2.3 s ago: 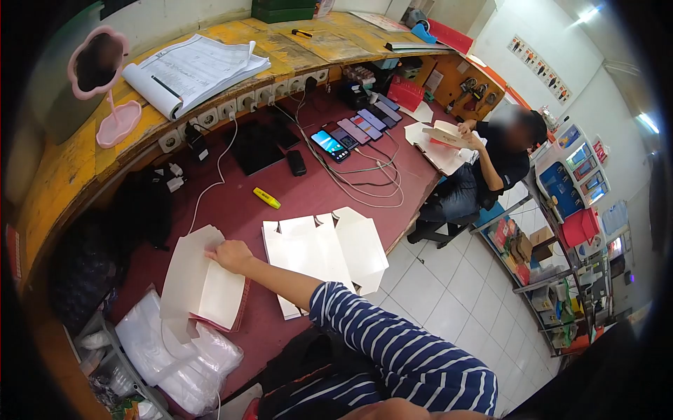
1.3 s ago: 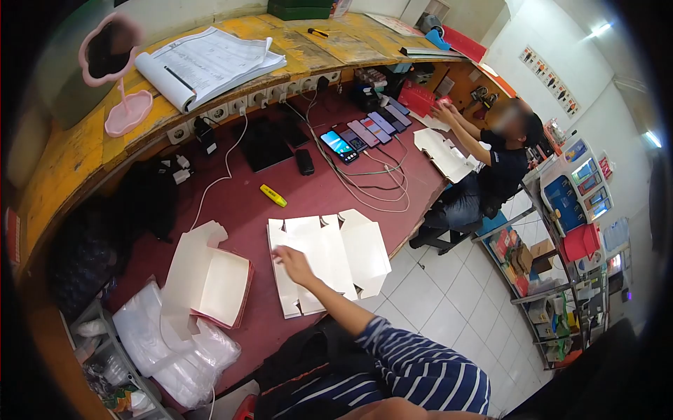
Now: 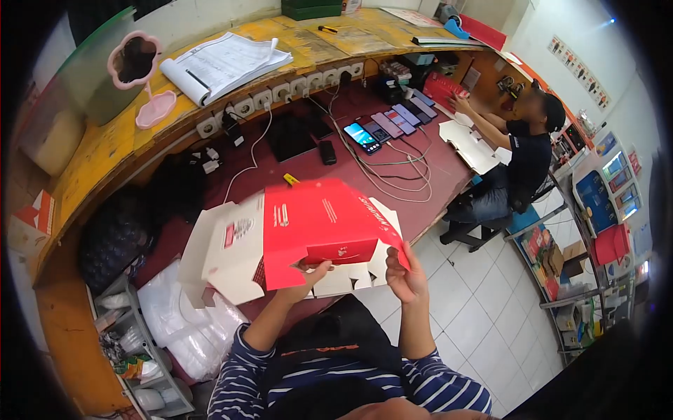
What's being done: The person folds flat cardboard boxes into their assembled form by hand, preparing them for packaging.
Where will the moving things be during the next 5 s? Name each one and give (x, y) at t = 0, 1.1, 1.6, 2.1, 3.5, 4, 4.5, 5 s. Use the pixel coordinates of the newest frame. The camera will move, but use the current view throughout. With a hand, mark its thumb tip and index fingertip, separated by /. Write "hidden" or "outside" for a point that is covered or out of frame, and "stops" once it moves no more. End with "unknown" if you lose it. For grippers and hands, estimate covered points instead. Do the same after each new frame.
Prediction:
red and white cardboard box: (300, 233) (375, 227) (333, 276) (356, 245) (326, 225) (314, 257) (217, 263) (211, 264)
left hand: (324, 261)/(323, 247) (315, 265)/(317, 247) (267, 273)/(279, 256) (264, 266)/(282, 269) (267, 246)/(282, 251) (290, 277)/(261, 259) (240, 315)/(231, 306) (238, 315)/(235, 312)
right hand: (411, 243)/(397, 246) (336, 287)/(356, 257) (391, 257)/(376, 252) (361, 250)/(364, 241) (332, 234)/(343, 219) (297, 262)/(300, 255) (236, 318)/(240, 308) (231, 306)/(238, 302)

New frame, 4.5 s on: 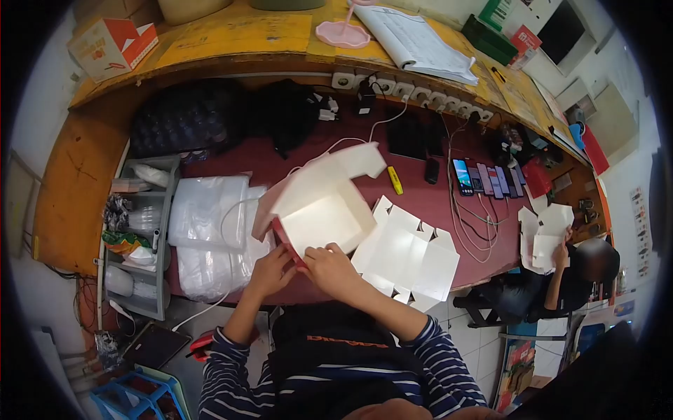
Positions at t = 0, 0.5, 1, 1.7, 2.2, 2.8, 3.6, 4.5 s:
red and white cardboard box: (318, 210) (305, 206) (309, 206) (328, 211) (324, 211) (310, 190) stops
red and white cardboard box: (407, 254) (407, 254) (407, 254) (407, 254) (407, 254) (406, 257) (419, 258) (454, 224)
left hand: (296, 267)/(292, 254) (289, 266)/(290, 262) (292, 265)/(293, 262) (288, 251)/(292, 239) (325, 260)/(318, 243) (312, 237)/(307, 230) (388, 272)/(387, 270) (420, 251)/(424, 226)
right hand: (301, 271)/(310, 264) (296, 256)/(305, 255) (303, 259)/(310, 257) (299, 240)/(303, 242) (348, 185)/(356, 192) (429, 273)/(457, 276) (380, 295)/(378, 292) (474, 283)/(476, 272)

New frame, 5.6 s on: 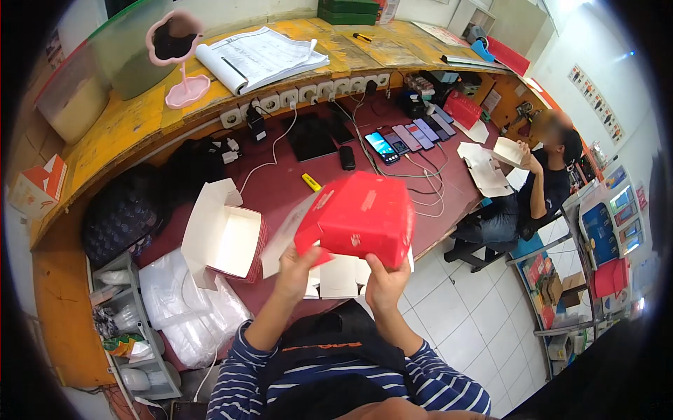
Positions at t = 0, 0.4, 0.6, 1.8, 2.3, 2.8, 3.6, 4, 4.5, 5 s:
red and white cardboard box: (355, 218) (367, 216) (347, 243) (321, 216) (340, 229) (316, 246) (213, 235) (217, 236) (217, 235) (224, 239)
left hand: (309, 246)/(318, 231) (297, 236)/(324, 232) (281, 245)/(299, 239) (303, 249)/(298, 235) (299, 251)/(305, 255) (286, 267)/(272, 257) (237, 286)/(231, 276) (233, 289)/(235, 283) (233, 288)/(234, 282) (221, 290)/(216, 278)
right hand: (363, 256)/(381, 236) (327, 280)/(335, 263) (350, 280)/(356, 254) (362, 241)/(374, 231) (341, 244)/(352, 226) (293, 271)/(292, 260) (227, 282)/(236, 277) (236, 277)/(240, 274) (240, 277)/(243, 273) (219, 275)/(223, 273)

